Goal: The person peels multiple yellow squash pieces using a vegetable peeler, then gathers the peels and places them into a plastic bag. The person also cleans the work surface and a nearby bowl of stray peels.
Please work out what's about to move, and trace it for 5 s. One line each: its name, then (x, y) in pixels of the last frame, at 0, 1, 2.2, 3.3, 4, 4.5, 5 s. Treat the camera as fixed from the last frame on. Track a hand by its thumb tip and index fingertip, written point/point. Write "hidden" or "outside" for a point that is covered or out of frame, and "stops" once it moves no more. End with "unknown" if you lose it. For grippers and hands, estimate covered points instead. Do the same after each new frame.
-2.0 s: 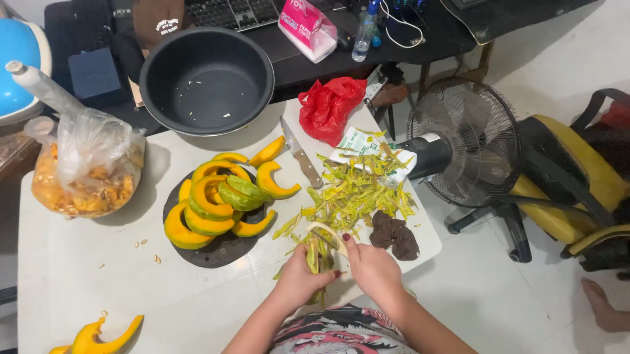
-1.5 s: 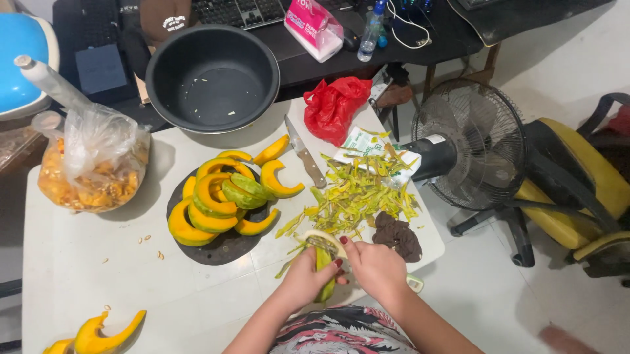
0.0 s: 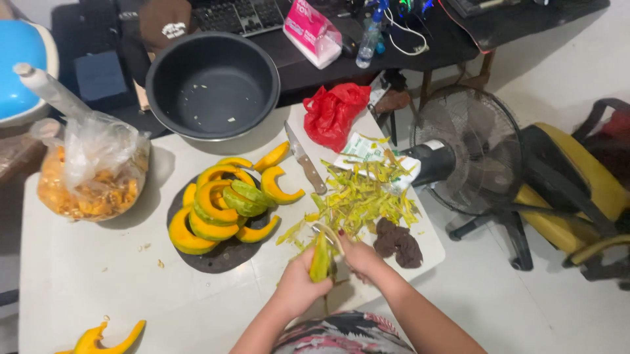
vegetable peeler with pale green handle: (337, 243) (339, 244) (333, 231) (346, 235) (353, 247) (351, 249) (301, 231)
crescent yellow squash slice: (320, 260) (312, 246) (329, 257) (326, 263) (157, 277) stops
crescent yellow squash slice: (96, 346) (96, 346) (96, 346) (96, 346) (96, 346) (107, 346) (233, 272)
left hand: (329, 280)/(328, 255) (326, 263)/(312, 256) (343, 282)/(335, 267) (329, 294)/(329, 268) (158, 284)/(164, 273) outside/(117, 332) (240, 240)/(258, 245)
right hand: (341, 232)/(349, 265) (343, 232)/(346, 247) (343, 225)/(351, 247) (354, 227)/(359, 248) (356, 235)/(368, 265) (351, 237)/(363, 265) (290, 261)/(283, 230)

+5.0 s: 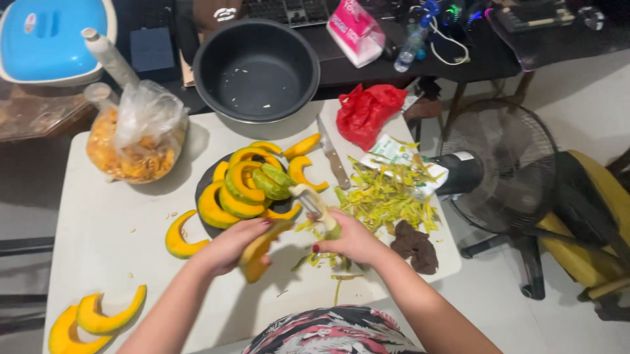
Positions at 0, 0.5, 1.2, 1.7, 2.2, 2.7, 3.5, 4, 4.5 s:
vegetable peeler with pale green handle: (327, 220) (377, 203) (364, 219) (361, 242) (368, 237) (355, 231) (354, 241) (359, 249) (356, 247)
crescent yellow squash slice: (257, 251) (352, 206) (338, 215) (325, 238) (350, 236) (341, 240) (336, 247) (333, 253) (352, 257)
left hand: (266, 222)/(280, 229) (340, 192)/(347, 219) (351, 215)/(342, 223) (341, 247)/(324, 248) (365, 263)/(351, 251) (350, 257)/(332, 257) (346, 264)/(338, 250) (339, 272)/(333, 251) (367, 295)/(358, 257)
right hand: (313, 248)/(309, 217) (362, 209)/(362, 211) (374, 211)/(373, 230) (369, 230)/(370, 254) (375, 226)/(377, 256) (360, 221)/(369, 244) (362, 231)/(368, 253) (368, 240)/(371, 263) (355, 231)/(367, 264)

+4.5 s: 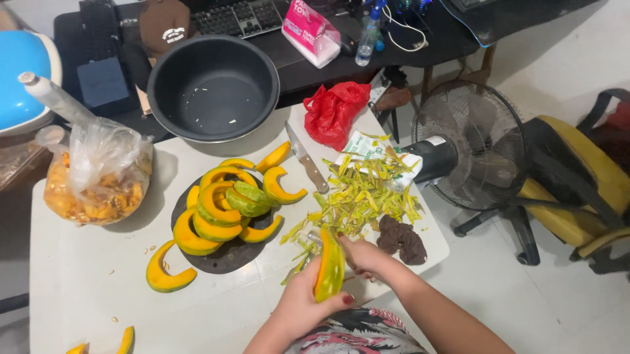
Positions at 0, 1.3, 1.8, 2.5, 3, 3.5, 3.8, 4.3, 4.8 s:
vegetable peeler with pale green handle: (343, 250) (345, 230) (352, 218) (338, 255) (346, 247) (320, 248) (340, 254) (355, 247) (331, 246)
crescent yellow squash slice: (329, 265) (302, 261) (319, 253) (316, 254) (314, 253) (324, 270) (313, 259) (327, 259) (318, 271)
left hand: (350, 302)/(338, 263) (319, 271)/(317, 262) (298, 253)/(303, 242) (328, 264)/(316, 269) (325, 273)/(317, 265) (332, 290)/(323, 274) (325, 280)/(326, 275) (336, 271)/(337, 259) (324, 288)/(321, 275)
right hand: (340, 234)/(356, 265) (346, 234)/(349, 258) (335, 226)/(337, 228) (343, 245)/(353, 264) (353, 238)/(359, 270) (323, 239)/(342, 261) (346, 244)/(352, 273) (359, 230)/(363, 264) (336, 239)/(348, 260)

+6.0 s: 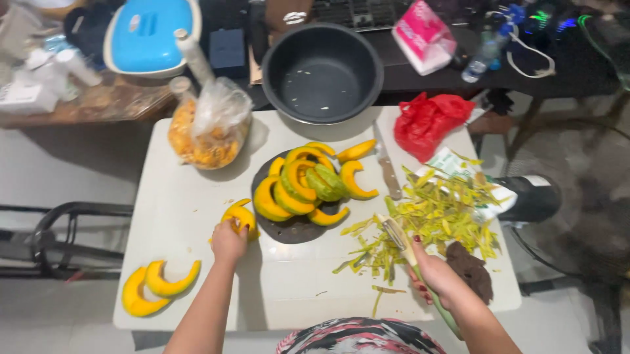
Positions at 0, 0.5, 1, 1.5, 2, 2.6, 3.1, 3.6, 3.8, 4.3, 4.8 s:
vegetable peeler with pale green handle: (412, 262) (400, 247) (398, 233) (443, 236) (429, 243) (417, 247) (406, 239) (423, 252) (411, 252) (423, 243) (414, 252)
crescent yellow squash slice: (244, 220) (261, 236) stops
crescent yellow squash slice: (165, 287) (174, 276) (415, 234) (479, 263) (460, 257) (444, 260) (443, 256) (447, 257) (442, 266) (445, 267) (428, 258)
left hand: (246, 227)/(233, 221) (180, 283)/(181, 277) (386, 249)/(376, 241) (440, 282)/(445, 263) (416, 233)/(403, 245) (398, 261)/(388, 273) (401, 269)/(387, 272) (401, 268)/(391, 271) (389, 276)/(383, 278) (405, 303)/(411, 267) (394, 273)/(389, 266)
right hand: (415, 237)/(418, 277) (400, 224)/(407, 261) (388, 226)/(386, 240) (432, 217)/(422, 228) (442, 237)/(436, 255) (431, 243)/(429, 271) (415, 235)/(416, 263) (436, 247)/(433, 276) (419, 239)/(421, 268) (436, 235)/(430, 276) (428, 248)/(425, 271)

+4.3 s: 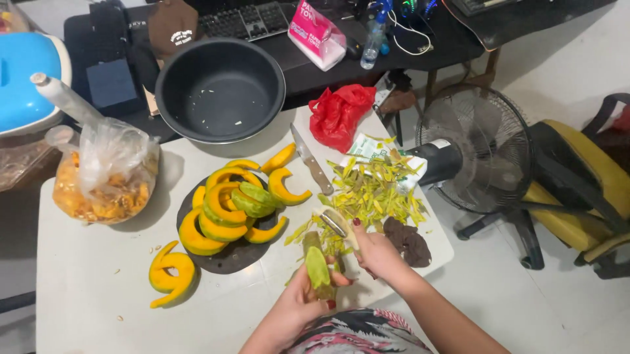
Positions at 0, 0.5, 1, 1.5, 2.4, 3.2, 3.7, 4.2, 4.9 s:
vegetable peeler with pale green handle: (348, 234) (340, 246) (332, 260) (335, 253) (344, 254) (345, 267) (325, 255) (345, 260) (342, 255)
crescent yellow squash slice: (317, 265) (312, 259) (305, 267) (298, 262) (320, 268) (320, 274) (301, 266) (319, 272) (316, 274)
left hand: (332, 300)/(333, 263) (324, 272)/(320, 267) (326, 281)/(319, 279) (317, 276)/(315, 273) (330, 277)/(319, 269) (337, 288)/(326, 267) (316, 290)/(307, 272) (334, 292)/(328, 266) (323, 289)/(318, 275)
right hand: (356, 223)/(362, 262) (349, 238)/(355, 259) (342, 258)/(344, 267) (340, 242)/(342, 271) (340, 258)/(353, 262) (355, 257)/(357, 269) (331, 244)/(340, 268) (355, 249)/(359, 275) (352, 244)/(355, 271)

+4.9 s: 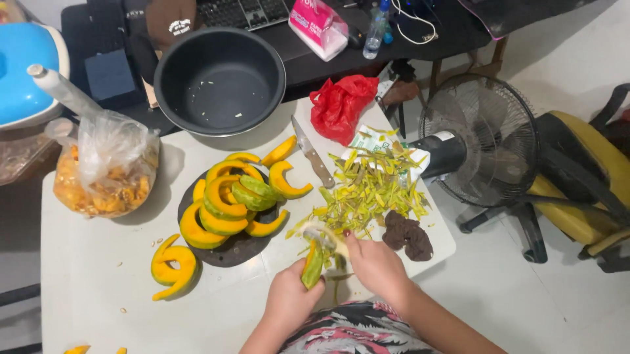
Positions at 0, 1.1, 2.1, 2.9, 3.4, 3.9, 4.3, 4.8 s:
vegetable peeler with pale green handle: (341, 246) (342, 215) (335, 236) (339, 246) (329, 244) (338, 244) (347, 246) (356, 240)
crescent yellow squash slice: (314, 265) (331, 250) (327, 257) (320, 260) (311, 258) (317, 268) (208, 264) (137, 242)
crescent yellow squash slice: (77, 350) (77, 350) (77, 350) (77, 350) (77, 350) (77, 350) (77, 350) outside
left hand: (321, 280)/(316, 266) (348, 268)/(344, 267) (342, 282)/(331, 265) (333, 279)/(328, 262) (325, 285)/(320, 271) (337, 289)/(327, 275) (211, 281)/(205, 263) (147, 324)/(106, 317)
right hand: (350, 235)/(353, 261) (331, 209)/(329, 229) (341, 228)/(350, 247) (345, 234)/(355, 266) (335, 233)/(343, 257) (347, 234)/(354, 261) (350, 234)/(363, 263) (357, 226)/(372, 256)

